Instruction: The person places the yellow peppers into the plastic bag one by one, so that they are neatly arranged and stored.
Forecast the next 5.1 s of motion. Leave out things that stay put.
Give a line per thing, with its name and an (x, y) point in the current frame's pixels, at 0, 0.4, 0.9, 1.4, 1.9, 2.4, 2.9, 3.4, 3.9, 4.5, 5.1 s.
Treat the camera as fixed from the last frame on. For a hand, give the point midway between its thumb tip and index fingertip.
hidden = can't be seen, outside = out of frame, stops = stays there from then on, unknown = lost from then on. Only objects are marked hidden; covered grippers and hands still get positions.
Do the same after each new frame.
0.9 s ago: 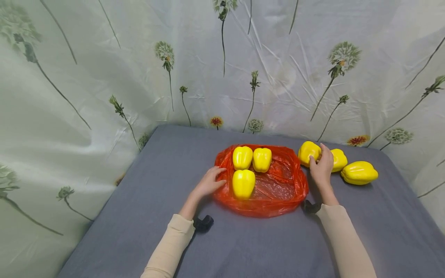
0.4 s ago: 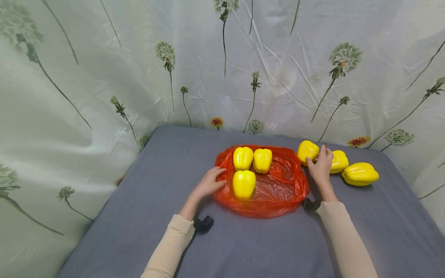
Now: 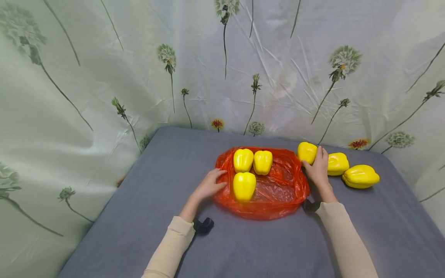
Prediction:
yellow bell pepper: (307, 153) (303, 152) (304, 152) (306, 153) (310, 155) (312, 157) (311, 161) (305, 163) (296, 170) (285, 177) (275, 183)
right hand: (313, 154) (307, 153) (308, 152) (311, 153) (315, 155) (318, 158) (318, 161) (312, 164) (302, 170) (290, 178) (280, 182)

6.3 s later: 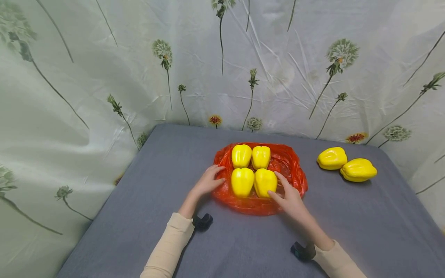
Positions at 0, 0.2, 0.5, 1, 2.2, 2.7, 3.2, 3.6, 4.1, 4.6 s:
right hand: (270, 182) (269, 183) (272, 183) (283, 179) (320, 163) (333, 161) (340, 161) (342, 159) (341, 158) (335, 154)

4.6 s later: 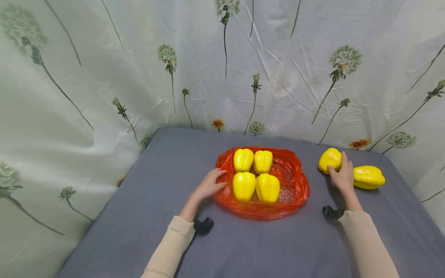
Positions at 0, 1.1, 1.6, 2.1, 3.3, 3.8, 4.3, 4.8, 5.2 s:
yellow bell pepper: (330, 161) (327, 160) (323, 159) (318, 160) (290, 167) (283, 168) stops
right hand: (338, 159) (334, 158) (329, 158) (323, 159) (294, 165) (287, 165) (288, 165) (287, 167) (294, 167)

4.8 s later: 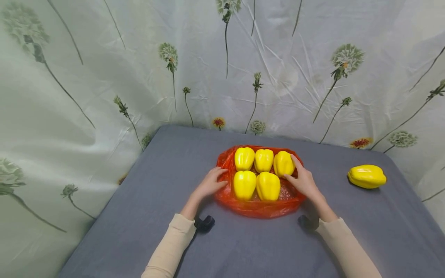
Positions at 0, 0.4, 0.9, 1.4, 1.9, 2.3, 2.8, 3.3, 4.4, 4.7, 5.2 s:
yellow bell pepper: (367, 176) (367, 176) (367, 176) (367, 176) (367, 176) (367, 176) (368, 177) (368, 176) (360, 170) (358, 170) (350, 172)
right hand: (288, 166) (295, 165) (309, 162) (332, 166) (350, 172) (365, 177) (381, 182) (381, 178) (372, 168) (369, 168) (360, 169)

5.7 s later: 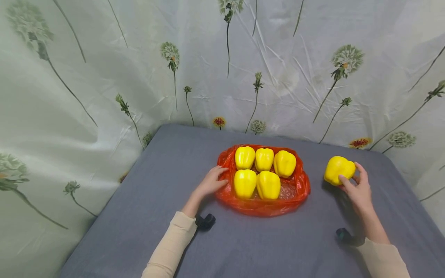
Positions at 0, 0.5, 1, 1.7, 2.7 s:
yellow bell pepper: (339, 171) (324, 174) (304, 179) (293, 188) (290, 189)
right hand: (348, 169) (333, 172) (311, 177) (298, 184) (295, 185)

